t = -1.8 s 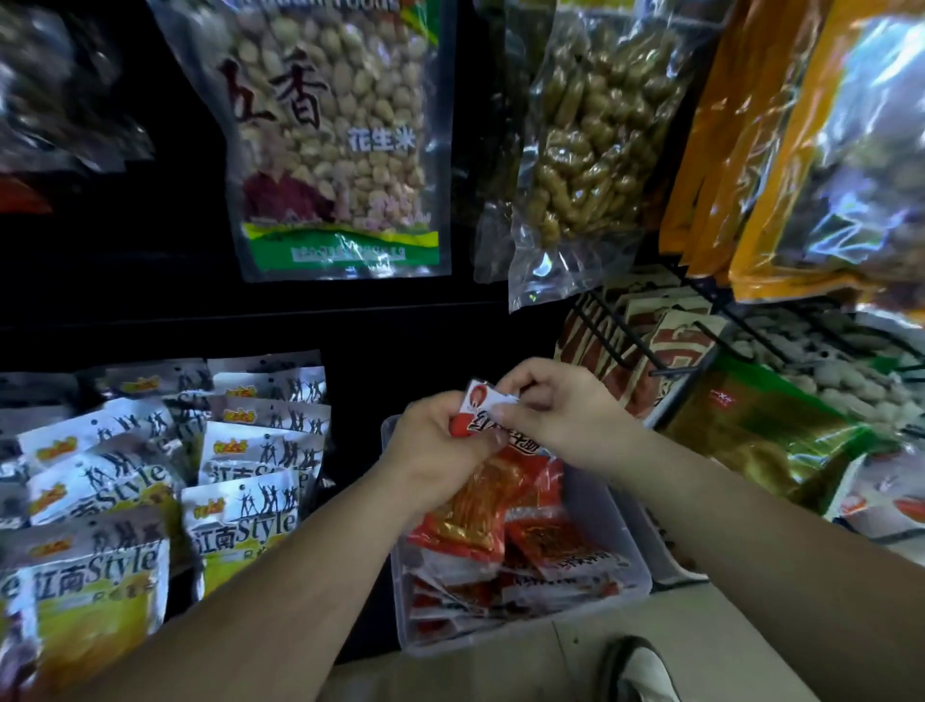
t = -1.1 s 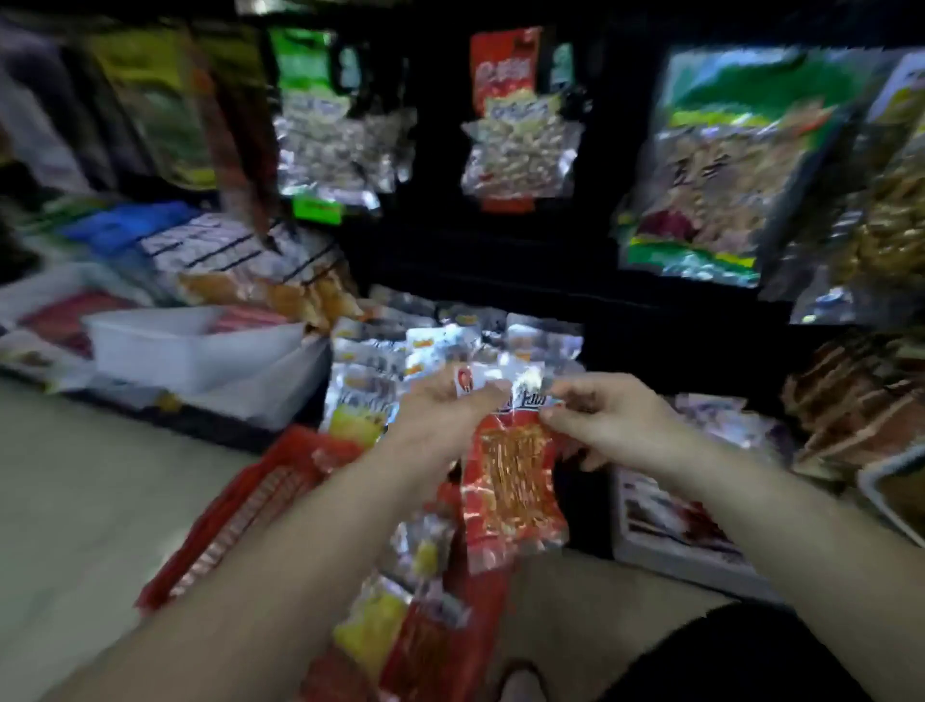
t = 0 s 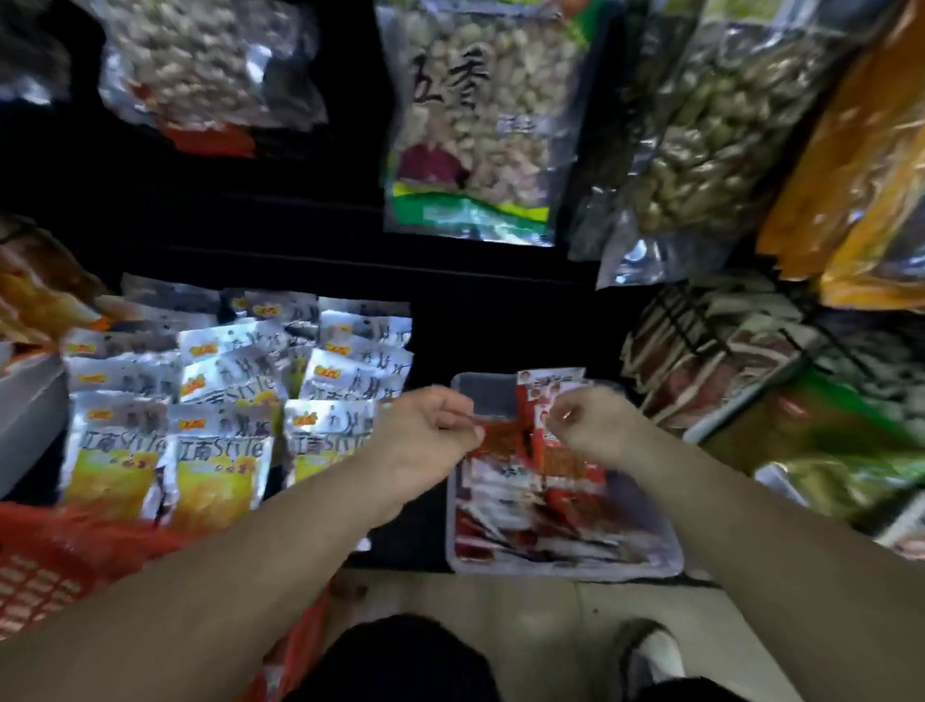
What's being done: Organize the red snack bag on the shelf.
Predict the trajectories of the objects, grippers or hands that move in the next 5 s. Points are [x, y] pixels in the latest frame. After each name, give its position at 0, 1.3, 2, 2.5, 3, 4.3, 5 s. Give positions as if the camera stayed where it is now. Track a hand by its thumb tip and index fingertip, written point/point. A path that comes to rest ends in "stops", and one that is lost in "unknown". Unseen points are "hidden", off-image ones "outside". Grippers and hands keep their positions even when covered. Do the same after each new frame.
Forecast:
red snack packet: [564, 441] [560, 408] [566, 432] [581, 370] [627, 399] [598, 402] [581, 441]
left hand: [479, 430]/[473, 411] [533, 429]/[536, 391] [560, 379]/[527, 358] [568, 408]/[564, 322] [623, 453]/[620, 433] [576, 423]/[624, 389] [550, 447]/[574, 409]
right hand: [551, 425]/[552, 434] [568, 400]/[577, 387] [623, 390]/[640, 350] [585, 447]/[596, 344] [629, 368]/[636, 318] [647, 353]/[666, 310] [610, 429]/[596, 422]

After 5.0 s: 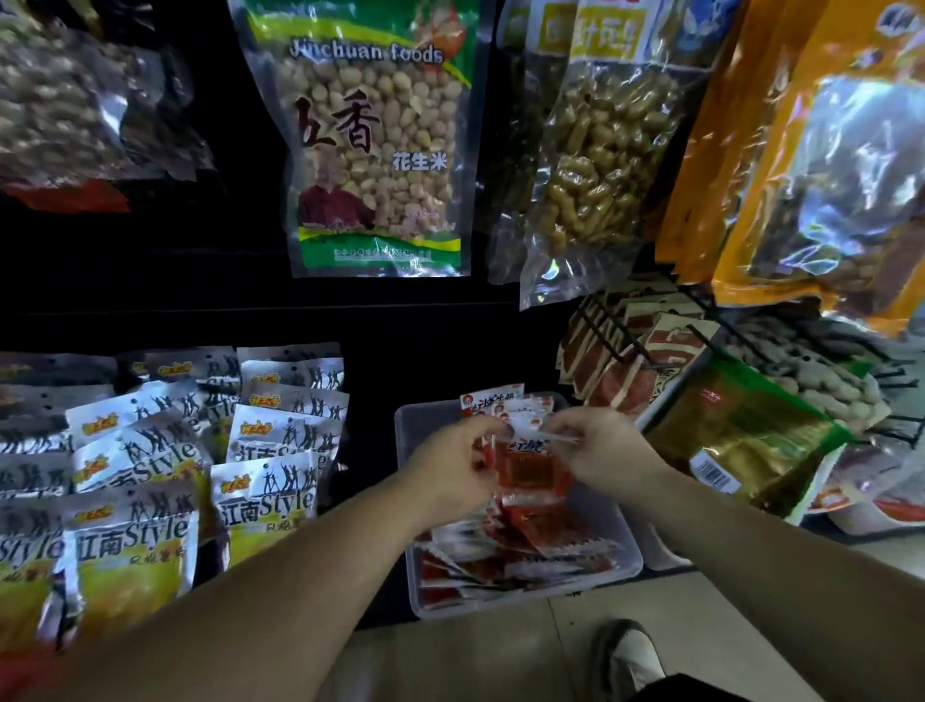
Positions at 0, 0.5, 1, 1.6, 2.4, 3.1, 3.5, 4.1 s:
red snack packet: [528, 460] [538, 528] [542, 534] stops
red snack packet: hidden [519, 466] [519, 466] [508, 456] [518, 490] [527, 404] [517, 396] [559, 445]
left hand: [497, 473]/[515, 431] [485, 501]/[505, 481] [476, 463]/[481, 433] [464, 456]/[478, 446] [518, 448]/[528, 391] [531, 461]/[524, 365] [511, 423]/[516, 359] [540, 438]/[545, 420]
right hand: [552, 444]/[538, 440] [577, 542]/[583, 552] [507, 464]/[508, 417] [523, 440]/[514, 423] [553, 420]/[552, 390] [551, 461]/[556, 372] [547, 458]/[549, 369] [576, 390]/[602, 304]

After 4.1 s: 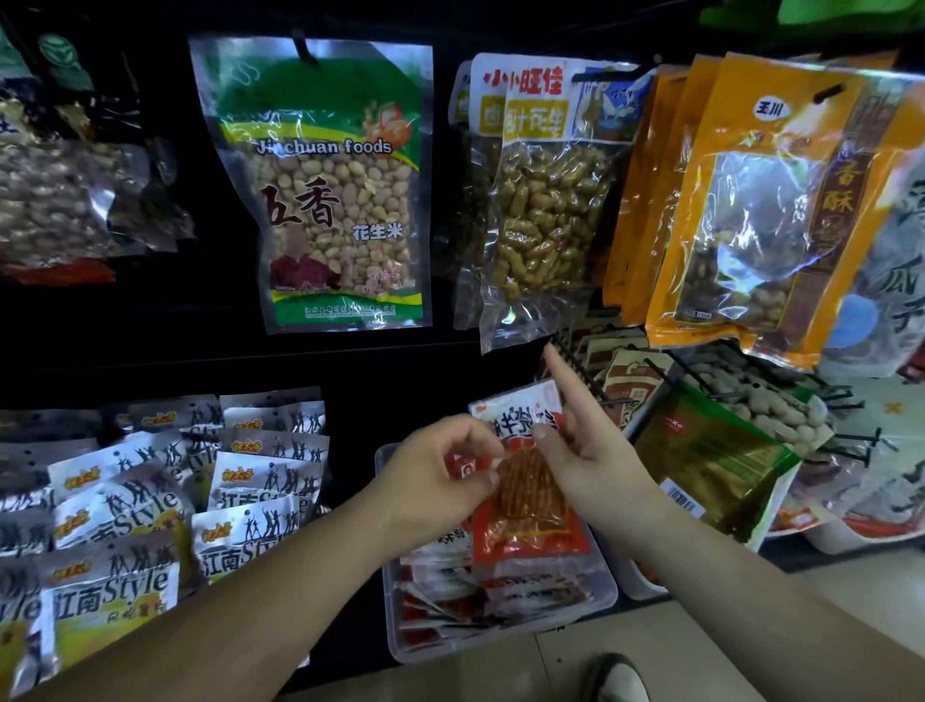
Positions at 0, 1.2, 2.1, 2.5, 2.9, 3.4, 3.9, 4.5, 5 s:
red snack packet: [523, 481] [498, 465] [492, 475] [513, 562] [524, 566] stops
red snack packet: hidden hidden hidden [493, 495] [493, 495] [482, 488] [478, 500] [508, 487] [500, 434]
left hand: [501, 475]/[502, 458] [479, 509]/[495, 444] [470, 495]/[471, 449] [464, 527]/[472, 472] [451, 491]/[451, 459] [443, 490]/[456, 459] [470, 484]/[472, 460] [487, 465]/[485, 401] [487, 483]/[482, 414]
right hand: [532, 428]/[549, 349] [524, 448]/[520, 393] [506, 454]/[500, 462] [520, 562]/[540, 571] [484, 486]/[491, 441] [495, 473]/[486, 463] [487, 446]/[480, 432] [524, 466]/[523, 417] [516, 508]/[519, 404]

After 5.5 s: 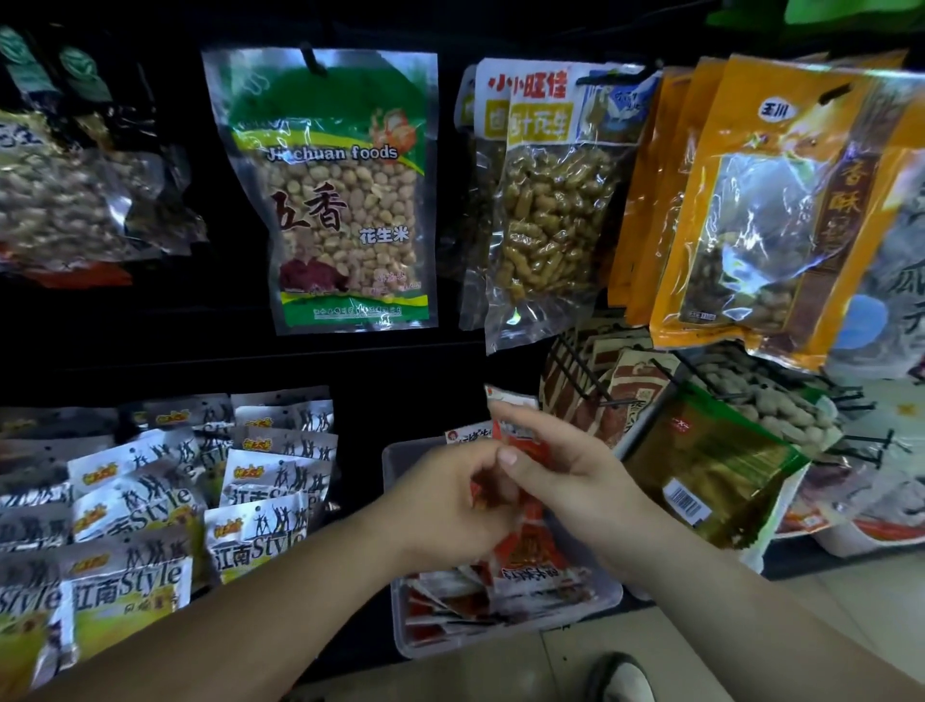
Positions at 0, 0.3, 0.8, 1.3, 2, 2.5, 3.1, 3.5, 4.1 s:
red snack packet: [517, 456] [514, 491] [516, 469] [500, 452] [493, 495] [519, 559] stops
red snack packet: hidden hidden hidden hidden hidden [501, 496] [501, 496] [493, 496] [477, 506]
left hand: [516, 509]/[516, 503] [488, 469]/[490, 428] [501, 513]/[507, 433] [533, 466]/[518, 404] [462, 472]/[453, 460] [465, 509]/[470, 470] [444, 489]/[444, 458] [450, 491]/[457, 460] [469, 475]/[475, 436]
right hand: [501, 451]/[493, 402] [529, 451]/[520, 391] [535, 446]/[537, 403] [512, 502]/[501, 388] [521, 464]/[515, 455] [528, 547]/[525, 557] [497, 490]/[492, 452] [506, 478]/[495, 472] [509, 441]/[505, 426]

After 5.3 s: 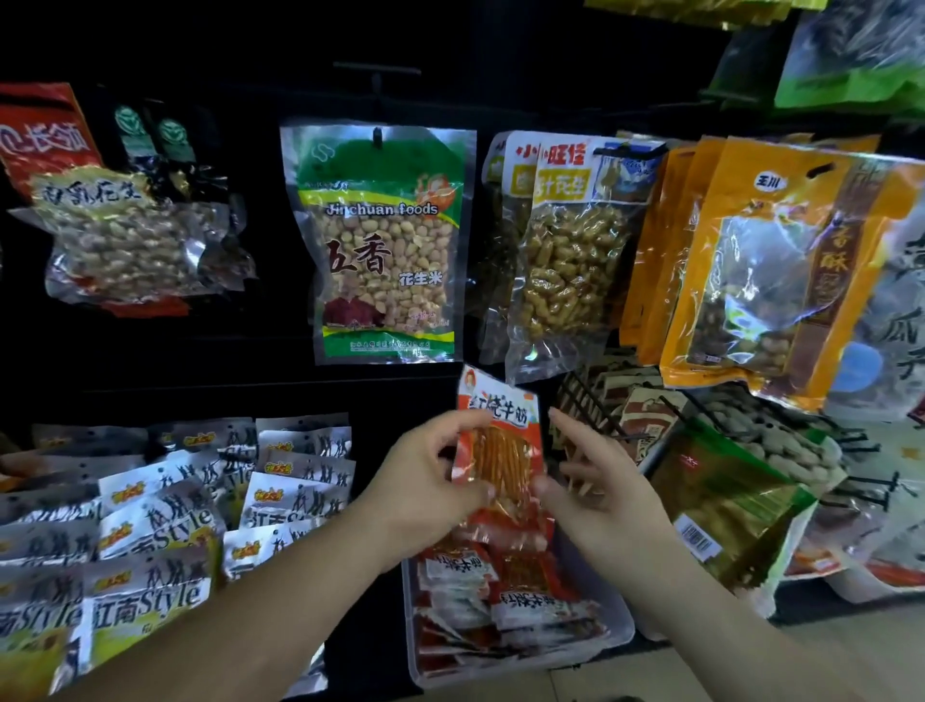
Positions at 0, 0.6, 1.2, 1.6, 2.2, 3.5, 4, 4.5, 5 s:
red snack packet: [500, 456] [531, 511] [515, 443] [510, 443] [505, 511] [532, 582] stops
red snack packet: hidden hidden hidden hidden hidden [510, 509] [507, 511] [486, 513] [496, 555]
left hand: [495, 487]/[498, 421] [506, 486]/[512, 444] [503, 503]/[502, 437] [498, 498]/[493, 439] [483, 524]/[493, 495] [457, 514]/[459, 479] [459, 521]/[464, 487] [473, 509]/[475, 485] [481, 500]/[500, 453]
right hand: [528, 478]/[549, 401] [549, 472]/[562, 405] [538, 532]/[541, 431] [540, 496]/[534, 438] [524, 484]/[523, 460] [504, 526]/[514, 469] [524, 498]/[510, 499] [477, 477]/[472, 477] [542, 490]/[534, 464]

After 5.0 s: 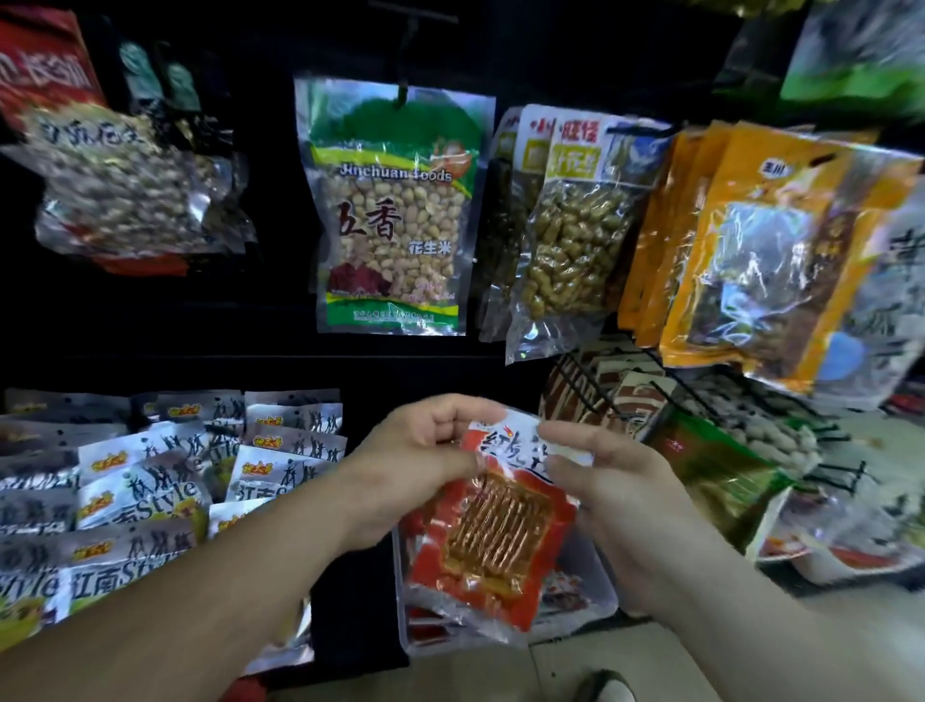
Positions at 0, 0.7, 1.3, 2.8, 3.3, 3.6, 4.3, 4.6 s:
red snack packet: [499, 521] [514, 437] [526, 426] [520, 433] [514, 458] [511, 479] [512, 530] [512, 530]
left hand: [484, 468]/[505, 423] [500, 455]/[502, 399] [521, 483]/[509, 388] [500, 480]/[492, 409] [491, 469]/[496, 430] [475, 489]/[479, 445] [481, 510]/[482, 471] [471, 502]/[471, 470]
right hand: [545, 459]/[538, 435] [529, 462]/[557, 368] [539, 505]/[532, 405] [527, 491]/[541, 384] [527, 447]/[545, 370] [531, 453]/[539, 455] [530, 508]/[519, 512] [500, 511]/[501, 519]

